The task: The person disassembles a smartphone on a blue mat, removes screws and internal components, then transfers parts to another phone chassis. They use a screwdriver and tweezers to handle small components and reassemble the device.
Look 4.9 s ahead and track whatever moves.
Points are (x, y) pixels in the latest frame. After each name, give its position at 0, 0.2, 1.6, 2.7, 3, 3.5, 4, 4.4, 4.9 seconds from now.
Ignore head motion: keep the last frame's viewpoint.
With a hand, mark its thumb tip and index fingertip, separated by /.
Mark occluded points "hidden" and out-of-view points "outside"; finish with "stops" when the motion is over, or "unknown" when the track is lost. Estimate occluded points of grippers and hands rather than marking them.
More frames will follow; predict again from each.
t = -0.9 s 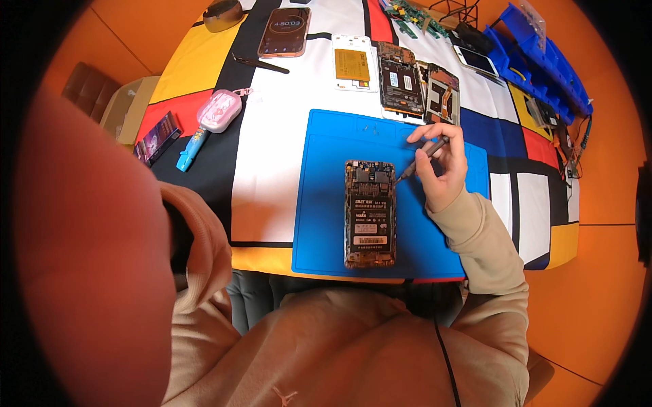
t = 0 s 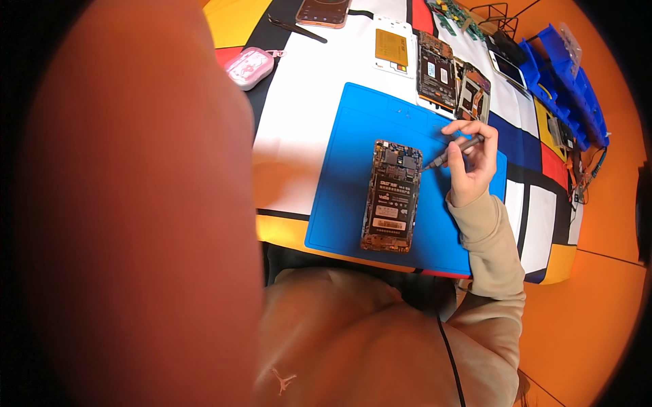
gray precision screwdriver: (454, 153) (454, 153) (445, 150) (440, 150) (438, 149) (440, 144) (445, 147) (443, 139) (454, 125)
right hand: (449, 144)/(464, 131) (448, 144)/(463, 130) (437, 148)/(449, 133) (432, 148)/(444, 135) (429, 148)/(442, 135) (426, 144)/(438, 129) (431, 145)/(443, 129) (428, 140)/(449, 101) (453, 123)/(441, 117)

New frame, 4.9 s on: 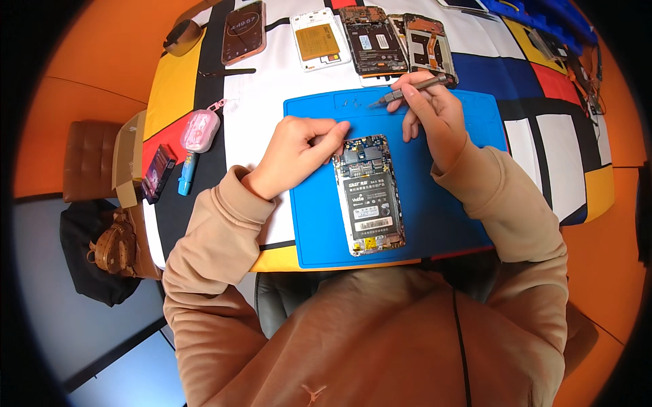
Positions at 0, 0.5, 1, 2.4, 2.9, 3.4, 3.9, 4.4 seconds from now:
gray precision screwdriver: (410, 90) (405, 96) (392, 110) (417, 126) (416, 132) (415, 133) (406, 143) (408, 141)
left hand: (345, 129)/(336, 151) (351, 137)/(345, 126) (349, 142)/(345, 133) (341, 133)/(346, 128) (342, 133)/(346, 128) unknown
right hand: (406, 89)/(393, 88) (405, 95)/(387, 91) (396, 111)/(377, 109) (403, 130)/(399, 139) (397, 144)/(394, 136) (395, 148)/(394, 143) (386, 151)/(374, 121) (397, 147)/(391, 117)

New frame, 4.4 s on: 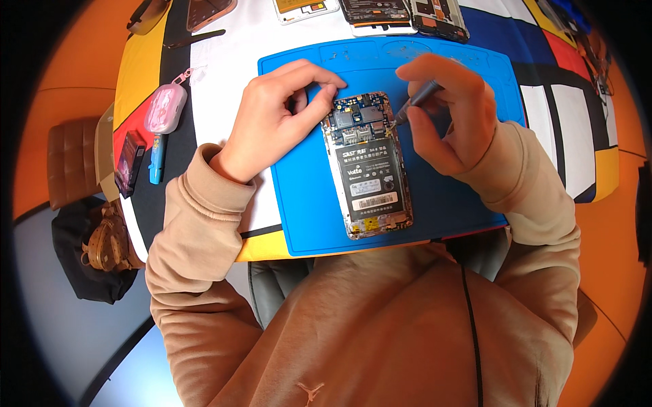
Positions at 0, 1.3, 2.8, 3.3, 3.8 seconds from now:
right hand: (402, 107)/(396, 68) (410, 100)/(413, 70) (414, 87)/(430, 80) (423, 95)/(431, 79) (414, 86)/(427, 75)

